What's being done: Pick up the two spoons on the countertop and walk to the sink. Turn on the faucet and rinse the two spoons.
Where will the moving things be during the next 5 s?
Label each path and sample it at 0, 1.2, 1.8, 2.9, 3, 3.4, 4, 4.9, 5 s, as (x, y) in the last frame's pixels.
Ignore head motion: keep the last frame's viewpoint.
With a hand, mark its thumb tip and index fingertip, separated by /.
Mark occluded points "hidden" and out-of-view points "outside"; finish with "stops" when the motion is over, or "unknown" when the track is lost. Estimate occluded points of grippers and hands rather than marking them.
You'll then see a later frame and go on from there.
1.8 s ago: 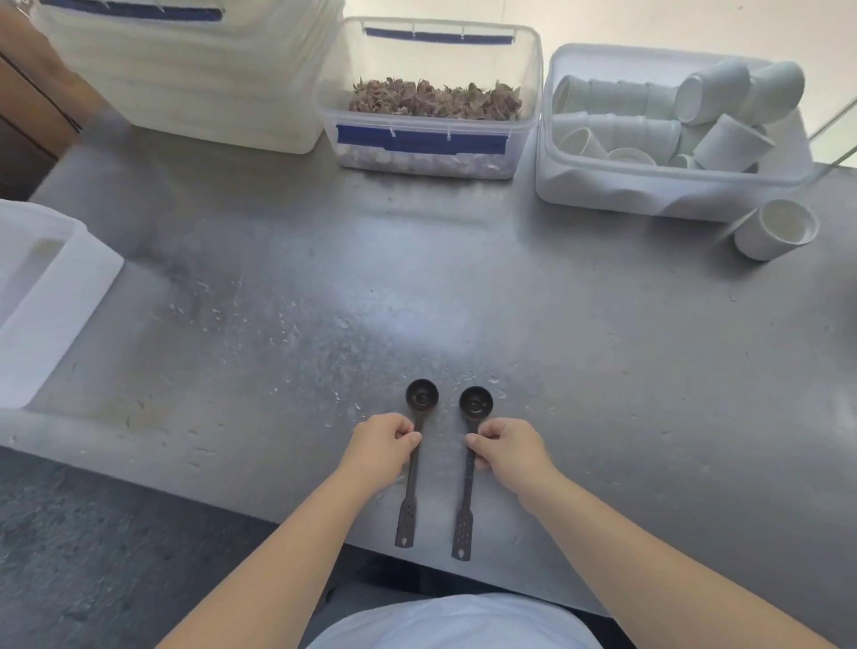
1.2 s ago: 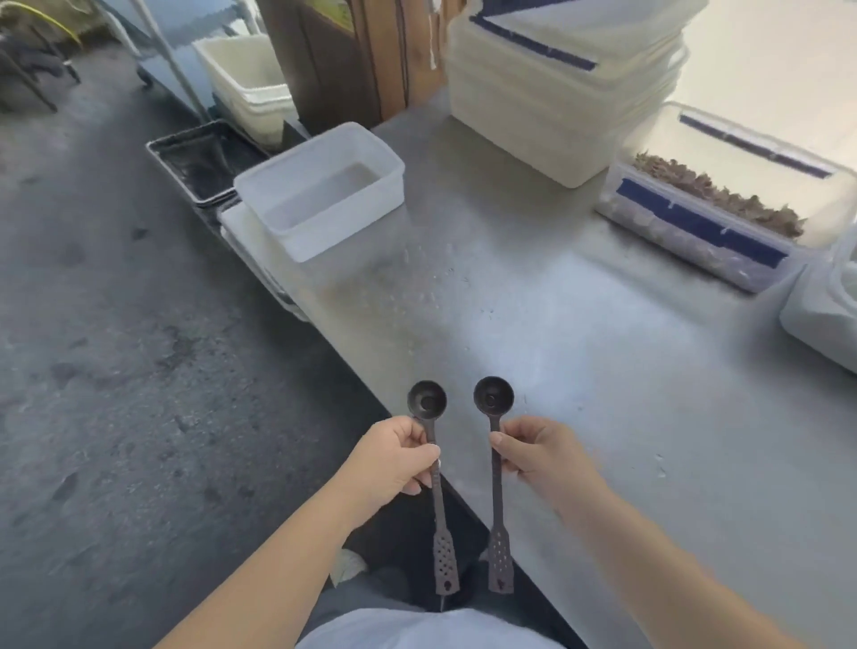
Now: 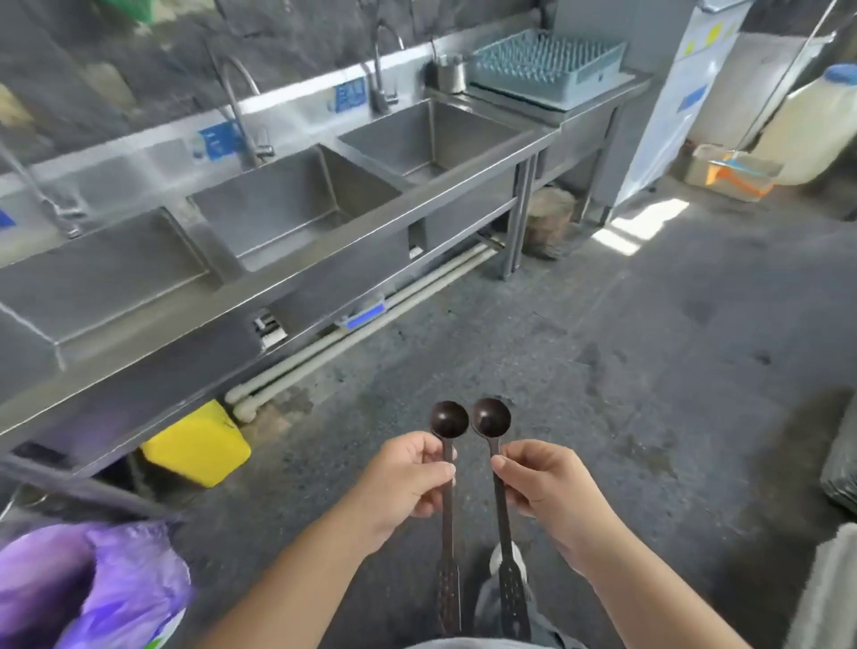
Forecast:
dark long-handled measuring spoon: (449, 515) (298, 191) (296, 192) (312, 274) (309, 268) (305, 250) stops
dark long-handled measuring spoon: (502, 515) (321, 168) (316, 172) (332, 250) (329, 244) (315, 212) stops
left hand: (449, 472)/(454, 468) (293, 187)/(294, 184) (292, 193)/(291, 193) (307, 277)/(308, 278) (304, 270)/(305, 274) (258, 165)/(249, 175) (253, 139)/(252, 137) (273, 161)/(259, 160) (295, 192)/(288, 195)
right hand: (491, 460)/(497, 480) (318, 177)/(320, 181) (315, 186)/(314, 184) (338, 256)/(337, 257) (334, 250)/(337, 252) (279, 147)/(286, 155) (265, 146)/(267, 150) (283, 166)/(289, 182) (301, 197)/(301, 204)

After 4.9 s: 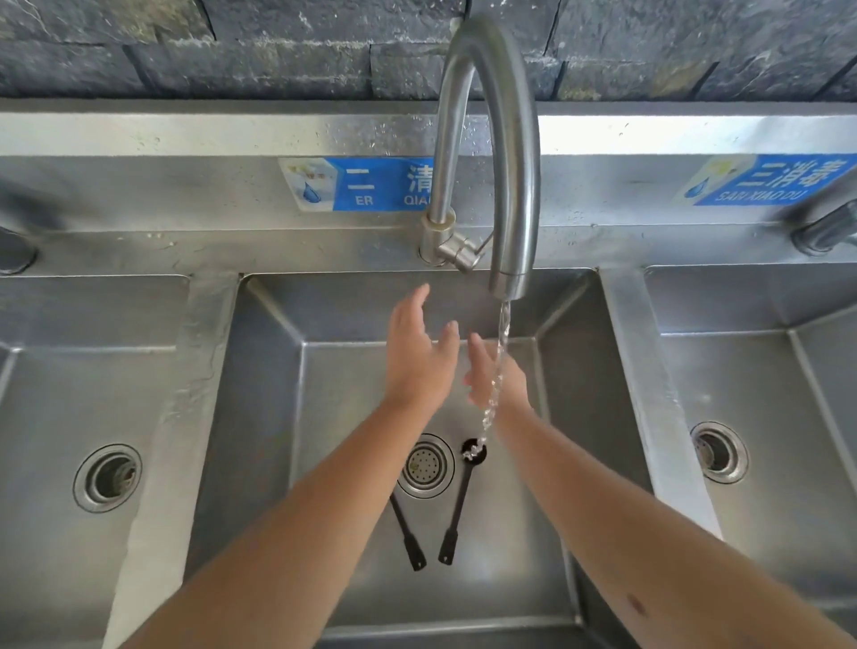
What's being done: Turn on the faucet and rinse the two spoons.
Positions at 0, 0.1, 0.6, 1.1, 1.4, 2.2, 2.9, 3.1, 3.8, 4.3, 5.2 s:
dark long-handled measuring spoon: (461, 500) (461, 500) (463, 503) (470, 546) (485, 571) (498, 514) (481, 400) (478, 386) (523, 566) (500, 501) (500, 467)
left hand: (452, 324)/(429, 289) (456, 402)/(441, 379) (461, 497)/(468, 496) (457, 516)/(468, 528) (464, 476)/(475, 464) (479, 445)/(482, 393) (468, 365)/(492, 376) (459, 349)/(484, 337) (499, 492)/(495, 497) (482, 436)/(495, 434) (489, 424)/(509, 432)
right hand: (472, 333)/(460, 366) (465, 399)/(453, 422) (464, 495)/(464, 495) (469, 520)/(458, 531) (478, 530)/(465, 536) (490, 488)/(471, 493) (459, 370)/(452, 380) (456, 351)/(447, 367) (499, 516)/(487, 541) (485, 463)/(469, 478) (486, 436)/(465, 438)

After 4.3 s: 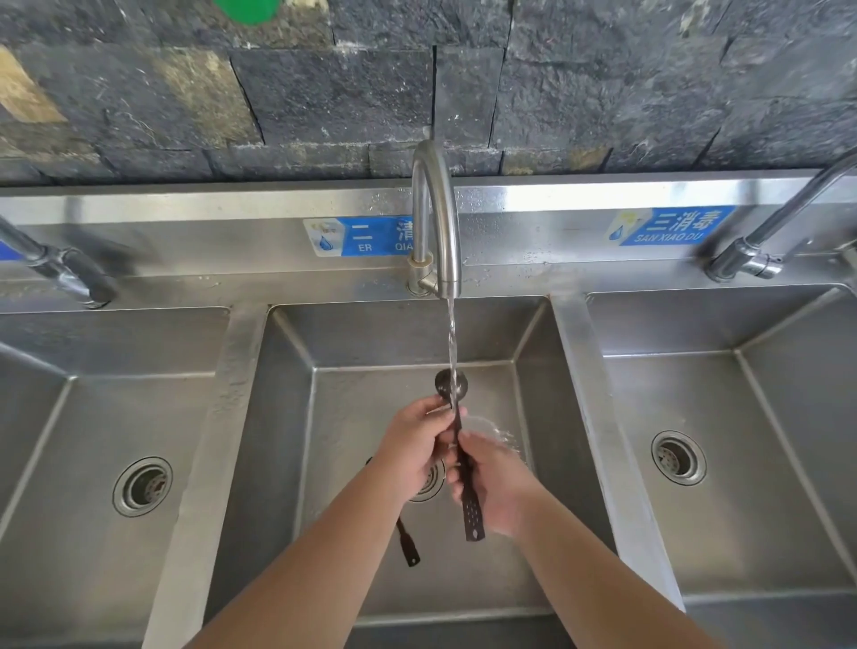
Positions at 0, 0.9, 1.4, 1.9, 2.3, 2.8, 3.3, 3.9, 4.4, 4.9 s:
dark long-handled measuring spoon: (399, 525) (399, 525) (399, 525) (399, 525) (399, 525) (399, 525) (399, 525) (399, 525) (393, 506) (409, 523)
dark long-handled measuring spoon: (462, 454) (463, 431) (510, 540) (700, 500) (717, 516) (672, 527) (676, 511) stops
left hand: (453, 415)/(463, 415) (459, 408)/(473, 411) (516, 499)/(520, 502) (690, 463)/(696, 457) (714, 502)/(724, 504) (673, 516)/(676, 516) (719, 471)/(695, 447) (458, 482)/(448, 452) (377, 501)/(377, 494) (398, 492)/(400, 493)
right hand: (455, 435)/(442, 444) (456, 416)/(440, 417) (498, 515)/(492, 536) (689, 487)/(689, 482) (715, 520)/(721, 517) (679, 531)/(675, 526) (722, 483)/(717, 484) (455, 489)/(460, 452) (388, 506)/(391, 500) (403, 505)/(396, 511)

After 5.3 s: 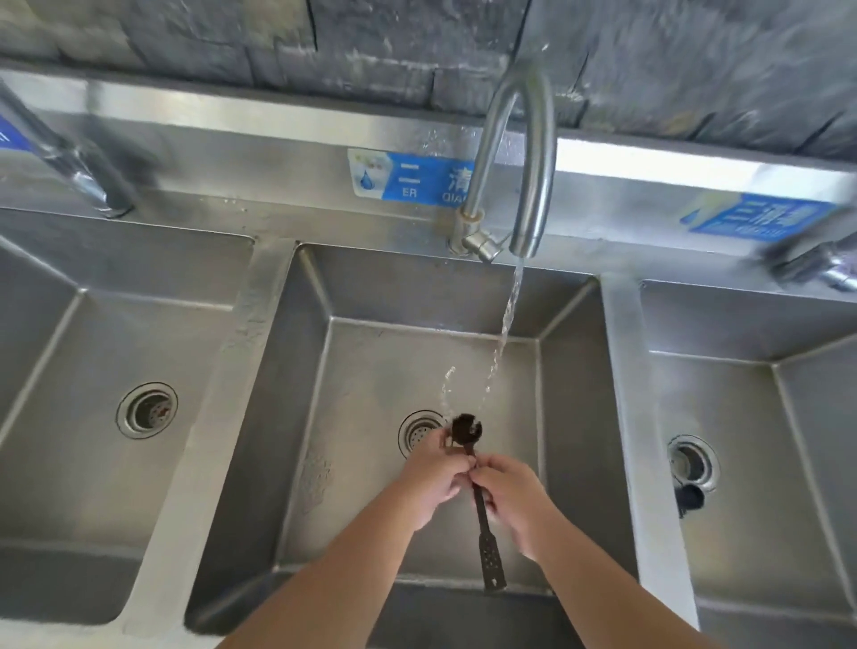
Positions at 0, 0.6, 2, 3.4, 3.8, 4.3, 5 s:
dark long-handled measuring spoon: (479, 502) (506, 489) (484, 320) (495, 355) (498, 319) (523, 516) (764, 513)
left hand: (470, 468)/(473, 444) (477, 410)/(488, 412) (476, 288)/(495, 280) (484, 334)/(503, 334) (485, 295)/(503, 290) (509, 477)/(519, 481) (750, 476)/(745, 469)
right hand: (470, 474)/(460, 476) (492, 462)/(484, 468) (478, 304)/(459, 296) (479, 346)/(468, 342) (482, 306)/(472, 301) (511, 494)/(498, 497) (752, 496)/(749, 493)

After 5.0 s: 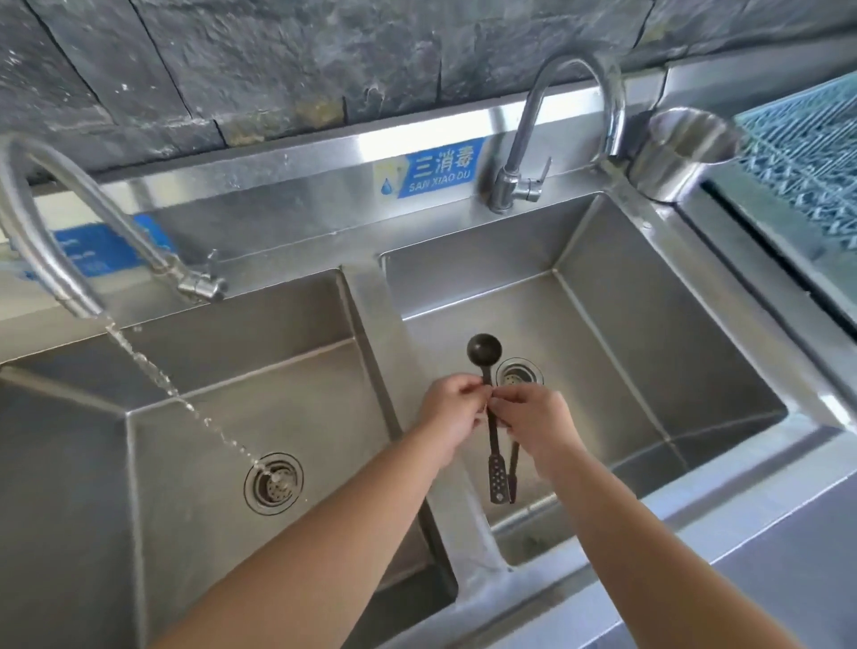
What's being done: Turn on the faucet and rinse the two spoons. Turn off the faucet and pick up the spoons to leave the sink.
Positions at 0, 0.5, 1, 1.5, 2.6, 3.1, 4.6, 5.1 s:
dark long-handled measuring spoon: (491, 419) (497, 434) (495, 433) (480, 434) stops
steel faucet lever handle: (212, 277) (212, 277) (212, 277) (212, 277) (226, 286) (229, 275) (218, 276) (218, 276)
left hand: (487, 390)/(488, 385) (495, 419)/(497, 421) (493, 417)/(479, 418) (417, 372)/(405, 346) (173, 306)/(166, 270) (180, 323)/(182, 253) (195, 594)/(178, 509) (291, 576)/(270, 495)
right hand: (491, 407)/(483, 407) (502, 418)/(493, 425) (499, 425)/(499, 437) (422, 377)/(413, 352) (187, 321)/(189, 285) (184, 301)/(201, 291) (239, 595)/(289, 490) (325, 585)/(366, 483)

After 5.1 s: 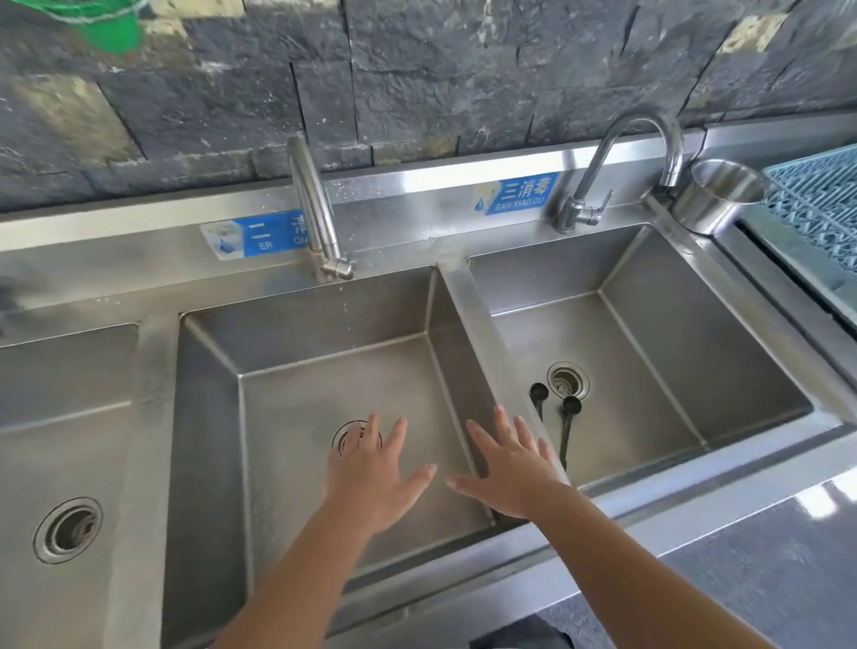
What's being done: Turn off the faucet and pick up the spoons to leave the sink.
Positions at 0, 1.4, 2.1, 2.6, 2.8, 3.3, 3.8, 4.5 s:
dark long-handled measuring spoon: (541, 418) (547, 419) (548, 421) (570, 380) (577, 378) (536, 415) (531, 452) (590, 554)
dark long-handled measuring spoon: (565, 439) (568, 435) (572, 422) (633, 385) (646, 385) (600, 400) (575, 436) (643, 583)
left hand: (429, 463)/(400, 416) (568, 416)/(545, 404) (550, 409)/(548, 406) (576, 365)/(577, 351) (584, 357)/(585, 346) (540, 383)/(546, 389) (528, 421)/(537, 423) (595, 533)/(599, 506)
right hand: (450, 477)/(471, 416) (572, 422)/(579, 429) (580, 410)/(583, 410) (628, 361)/(639, 361) (646, 356)/(637, 355) (598, 372)/(601, 380) (571, 407)/(574, 418) (644, 567)/(650, 557)

